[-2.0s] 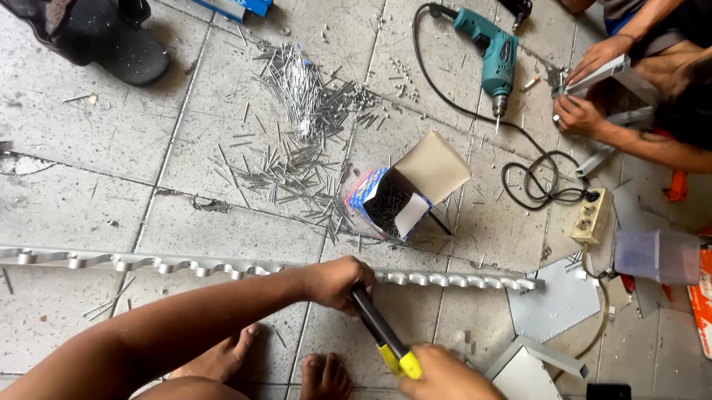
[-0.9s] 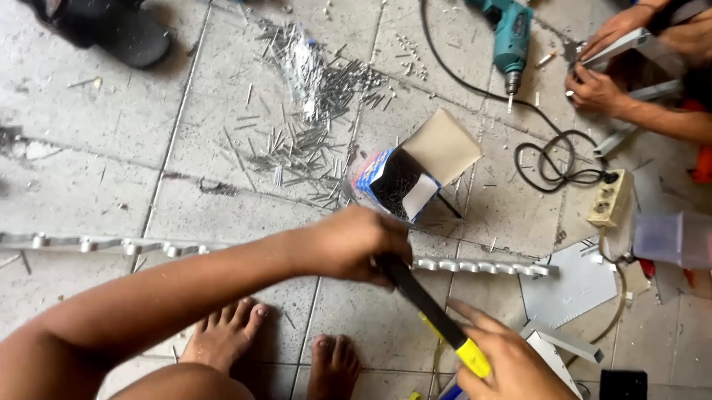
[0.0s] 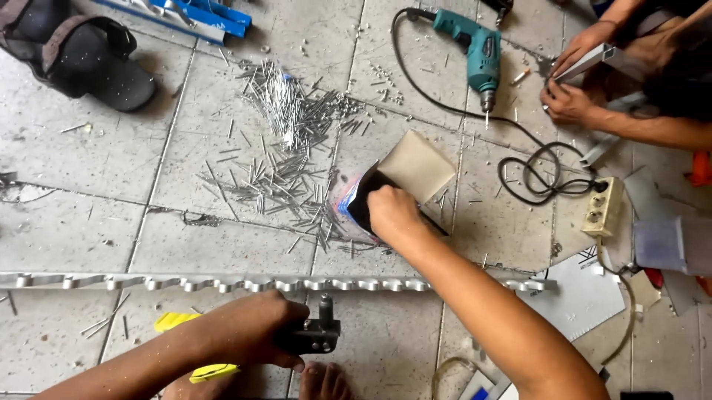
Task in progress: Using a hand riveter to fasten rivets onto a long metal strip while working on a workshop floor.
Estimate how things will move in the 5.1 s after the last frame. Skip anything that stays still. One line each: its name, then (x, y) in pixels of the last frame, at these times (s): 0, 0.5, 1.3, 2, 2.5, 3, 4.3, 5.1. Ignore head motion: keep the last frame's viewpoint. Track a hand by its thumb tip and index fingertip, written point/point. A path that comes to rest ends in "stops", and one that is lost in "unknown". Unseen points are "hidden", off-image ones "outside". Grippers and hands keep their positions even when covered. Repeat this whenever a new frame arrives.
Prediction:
black hand riveter with yellow grips: (267, 339) (265, 340) (267, 317) (379, 248) (355, 266) (351, 329) stops
long metal strip with wavy loops: (256, 284) (256, 284) (256, 284) (256, 284) (256, 284) (224, 290) (253, 284) (245, 289)
small silver blind rivet: hidden (343, 252) (330, 277) (407, 219) hidden hidden hidden hidden
left hand: (289, 368)/(286, 342) (293, 363)/(294, 337) (297, 344)/(298, 325) (375, 282)/(362, 256) (338, 266)/(331, 251) (291, 295)/(284, 281) (322, 320)/(331, 307) (330, 327)/(332, 313)
right hand: (381, 206)/(382, 209) (346, 253)/(343, 242) (335, 299)/(324, 264) (348, 300)/(353, 300) (344, 330)/(332, 314) (362, 353)/(365, 374) (384, 374)/(386, 360) (363, 384)/(370, 353)

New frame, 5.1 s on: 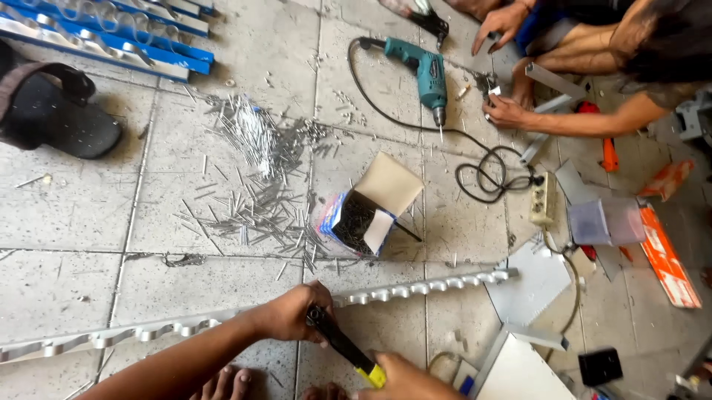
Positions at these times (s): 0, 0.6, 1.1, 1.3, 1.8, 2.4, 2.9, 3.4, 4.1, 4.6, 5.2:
black hand riveter with yellow grips: (343, 344) (345, 339) (323, 288) (259, 300) (256, 341) (263, 334) (268, 321) (270, 315) (264, 314) (253, 283) (315, 264)
long metal strip with wavy loops: (239, 316) (233, 318) (347, 302) stops
small silver blind rivet: hidden hidden hidden hidden hidden hidden (316, 289) (314, 295) (303, 258) (297, 238) (272, 198)
left hand: (326, 343)/(328, 328) (326, 342)/(334, 327) (295, 285)/(274, 223) (279, 279)/(271, 287) (277, 363)/(261, 349) (281, 356)/(273, 342) (282, 342)/(277, 333) (286, 336)/(278, 327) (281, 331)/(271, 325) (267, 289)/(260, 281) (324, 279)/(305, 256)
right hand: (364, 395)/(367, 364) (365, 371)/(375, 367) (356, 351)/(338, 337) (325, 307)/(322, 297) (347, 206)/(348, 215) (345, 207)/(345, 213) (311, 268)/(311, 263) (315, 286)/(310, 272) (300, 289)/(295, 267) (313, 325)/(309, 237) (305, 337)/(295, 300)

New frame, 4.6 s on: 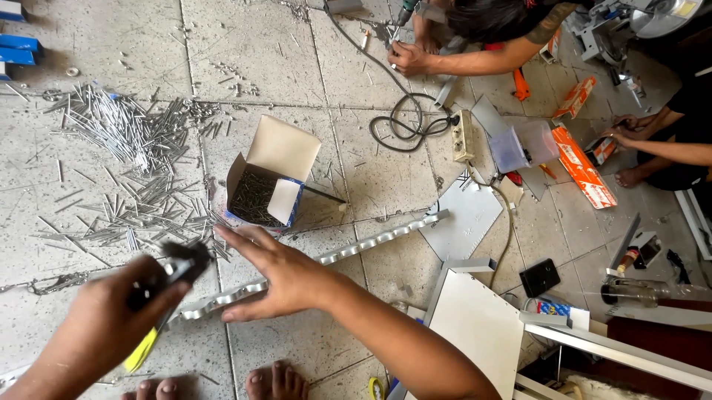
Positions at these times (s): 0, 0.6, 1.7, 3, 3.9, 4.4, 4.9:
black hand riveter with yellow grips: (158, 294) (216, 260) (260, 349) (230, 338) (246, 333) (239, 331) (233, 322)
long metal strip with wavy loops: (228, 299) (228, 299) (105, 369) (217, 304) (222, 299) (216, 304) (175, 318)
small silver blind rivet: (204, 236) (143, 197) hidden hidden hidden hidden hidden
left hand: (175, 297)/(167, 290) (225, 274)/(202, 254) (192, 335)/(190, 325) (212, 351)/(218, 333) (222, 346)/(227, 330) (219, 346)/(225, 327) (191, 326)/(197, 304)
right hand: (226, 325)/(206, 232) (216, 340)/(202, 304) (274, 364)/(285, 380) (276, 354)/(286, 345) (307, 372)/(317, 367) (278, 347)/(286, 345) (298, 360)/(281, 334)

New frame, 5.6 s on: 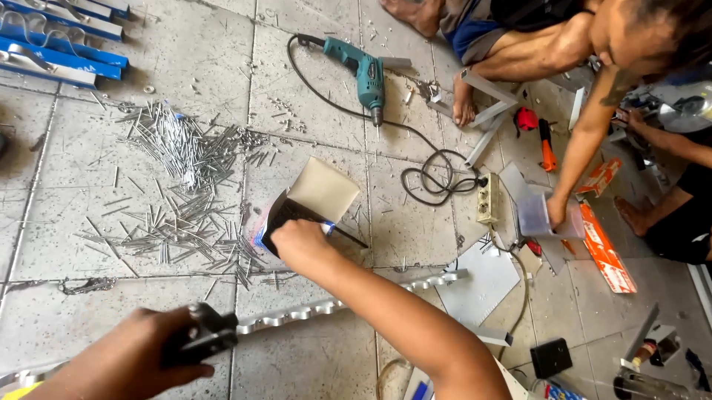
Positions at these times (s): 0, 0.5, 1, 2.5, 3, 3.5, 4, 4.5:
black hand riveter with yellow grips: (178, 347) (187, 335) (178, 338) (270, 305) (249, 309) (330, 353) (314, 368) (280, 364)
long metal strip with wavy loops: (247, 326) (247, 326) (247, 326) (247, 326) (247, 326) (236, 326) (227, 328) (148, 346)
small silver blind rivet: hidden hidden hidden (229, 273) (141, 255) hidden hidden hidden
left hand: (200, 372)/(208, 342) (209, 358)/(216, 322) (202, 360)/(206, 329) (275, 321)/(256, 316) (236, 309)/(252, 305) (235, 335)/(232, 313) (228, 344)/(223, 315) (216, 335)/(213, 327)
right hand: (285, 244)/(289, 246) (290, 243)/(290, 245) (290, 239)/(291, 232) (265, 342)/(260, 332) outside/(231, 363) (345, 393)/(342, 387) (331, 394)/(324, 397) (298, 384)/outside

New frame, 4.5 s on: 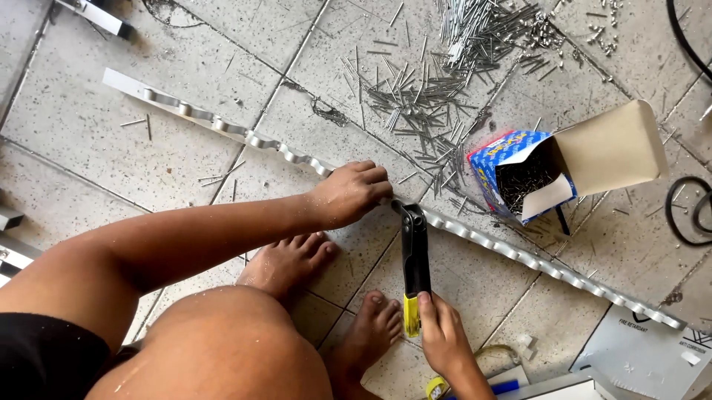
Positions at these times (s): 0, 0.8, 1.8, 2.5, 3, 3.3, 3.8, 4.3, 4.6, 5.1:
black hand riveter with yellow grips: (415, 264) (424, 254) (424, 266) (425, 268) (416, 250) (443, 279) (464, 264) (364, 261) (387, 257) (381, 278)
long metal strip with wavy loops: (334, 174) (364, 187) (354, 191) (349, 183) (346, 189) (342, 196) (428, 231) stops
left hand: (383, 202)/(384, 193) (410, 256)/(424, 238) (409, 258)/(418, 247) (405, 258)/(417, 245) (404, 253)/(416, 243) (420, 262)/(435, 255) (457, 258)/(461, 186) (372, 282)/(378, 266) (384, 275)/(405, 259) (372, 290)/(399, 279)
right hand: (424, 296)/(411, 312) (424, 293)/(436, 292) (424, 320)/(446, 292) (426, 322)/(439, 311) (413, 283)/(422, 287) (452, 335)/(459, 326) (461, 351)/(447, 306) (509, 181)/(515, 189) (532, 196)/(528, 202) (465, 278)/(478, 276)

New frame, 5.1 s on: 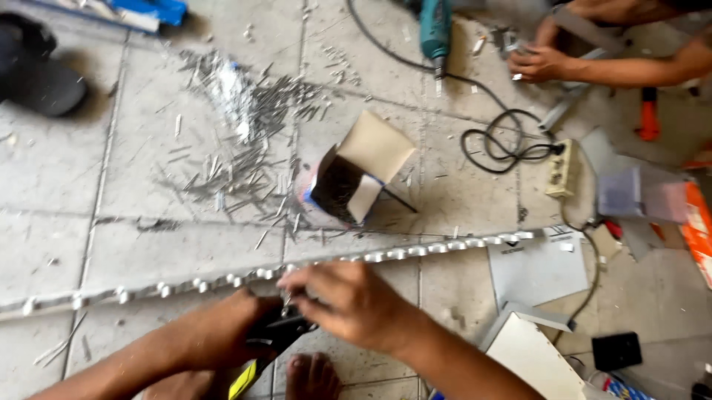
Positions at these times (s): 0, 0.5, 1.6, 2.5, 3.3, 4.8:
black hand riveter with yellow grips: (265, 339) (267, 334) (302, 276) (334, 304) (298, 310) (304, 307)
long metal strip with wavy loops: (256, 276) (256, 276) (256, 276) (254, 283) (246, 282) (238, 277)
small silver blind rivet: (287, 296) (288, 301) (281, 254) hidden hidden hidden
left hand: (262, 355)/(282, 330) (263, 352)/(271, 342) (301, 287)/(293, 279) (243, 307)/(249, 260) (248, 281)/(252, 262) (279, 316)/(281, 296)
right hand: (296, 291)/(288, 283) (286, 293)/(267, 284) (313, 303)/(307, 306) (341, 340)/(341, 354) (312, 329)/(333, 336) (325, 342)/(342, 306)

